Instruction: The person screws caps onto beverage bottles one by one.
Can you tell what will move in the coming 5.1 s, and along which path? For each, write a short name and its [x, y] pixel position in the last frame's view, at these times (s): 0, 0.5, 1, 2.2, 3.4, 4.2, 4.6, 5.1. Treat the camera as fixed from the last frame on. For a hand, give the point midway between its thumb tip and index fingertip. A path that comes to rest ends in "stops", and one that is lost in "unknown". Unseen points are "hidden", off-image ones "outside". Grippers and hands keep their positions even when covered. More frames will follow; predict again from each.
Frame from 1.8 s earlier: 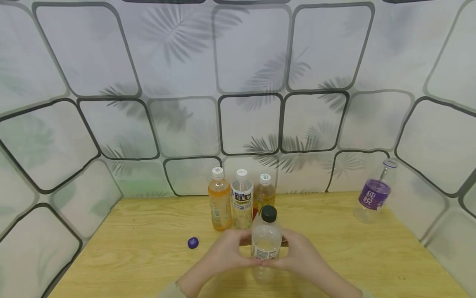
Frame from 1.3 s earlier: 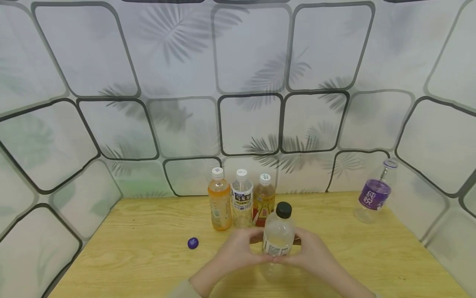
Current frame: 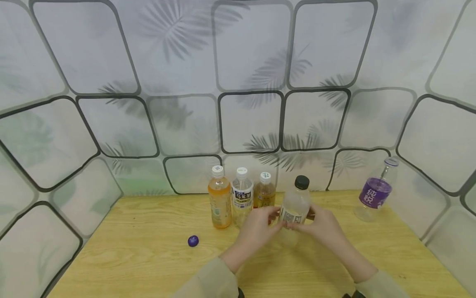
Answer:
clear bottle with black cap: [295, 210] [293, 201] [293, 199] [288, 193] stops
left hand: [283, 215] [280, 208] [280, 207] [280, 209] [279, 212] [269, 235] [263, 248] [250, 250]
right hand: [291, 217] [289, 206] [290, 204] [286, 199] [287, 202] [294, 217] [295, 227] [304, 235]

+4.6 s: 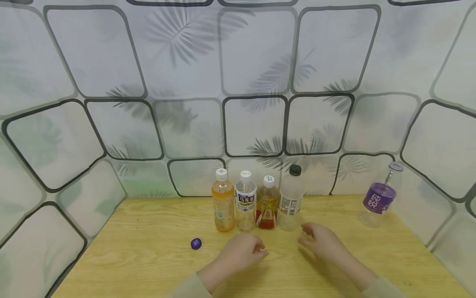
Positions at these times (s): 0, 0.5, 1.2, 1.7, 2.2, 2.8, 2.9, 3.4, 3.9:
left hand: [266, 251] [253, 253] [237, 257] [222, 251] [212, 250] [201, 244] [200, 242] [196, 242] [196, 245]
right hand: [298, 231] [307, 239] [331, 241] [349, 240] [365, 240] [383, 237] [384, 236] [391, 225] [393, 208]

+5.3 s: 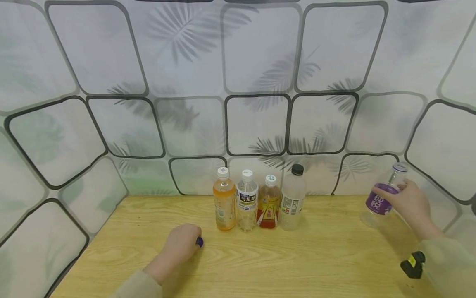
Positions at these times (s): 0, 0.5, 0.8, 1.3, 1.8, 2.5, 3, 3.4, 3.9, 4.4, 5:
clear bottle with purple label: [382, 198] [379, 197] [379, 197] [378, 197] [377, 197] [383, 196] [373, 191] [364, 191] [356, 195] [345, 200] [330, 206]
right hand: [390, 185] [384, 184] [384, 185] [383, 184] [381, 187] [385, 187] [378, 181] [366, 179] [355, 185] [342, 189] [327, 194]

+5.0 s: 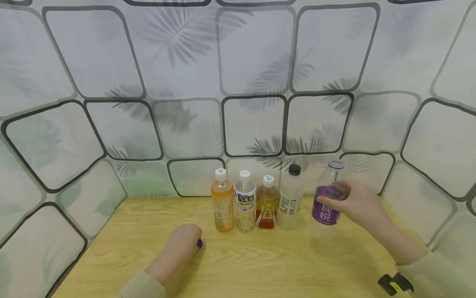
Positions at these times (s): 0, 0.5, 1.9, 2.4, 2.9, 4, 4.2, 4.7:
clear bottle with purple label: [327, 204] [311, 208] [266, 231] [261, 237] stops
right hand: [324, 193] [308, 196] [261, 223] [256, 230] stops

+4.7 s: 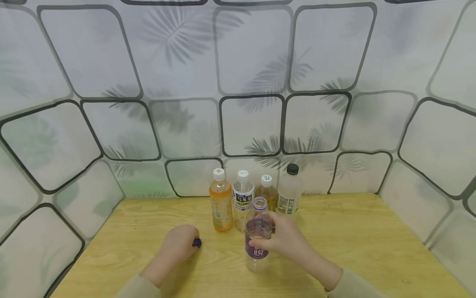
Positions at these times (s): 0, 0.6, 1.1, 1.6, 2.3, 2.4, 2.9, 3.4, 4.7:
purple bottle cap: [197, 243] [208, 237] [218, 230] [228, 224] [238, 206] [240, 203] [252, 193] [258, 197] [260, 199]
left hand: [196, 246] [207, 241] [216, 235] [228, 229] [239, 211] [242, 208] [256, 196] [261, 201] [265, 200]

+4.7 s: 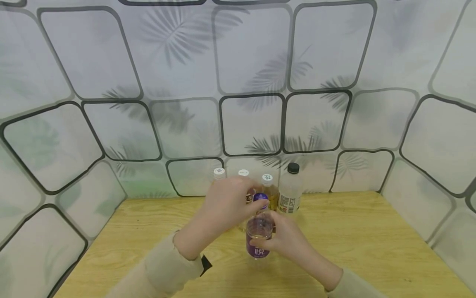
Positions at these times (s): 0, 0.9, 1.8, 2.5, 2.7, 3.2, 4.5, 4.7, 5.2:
left hand: [265, 199] [265, 200] [266, 203] [268, 206] [268, 204] [263, 207] [262, 211] [258, 212] [251, 216]

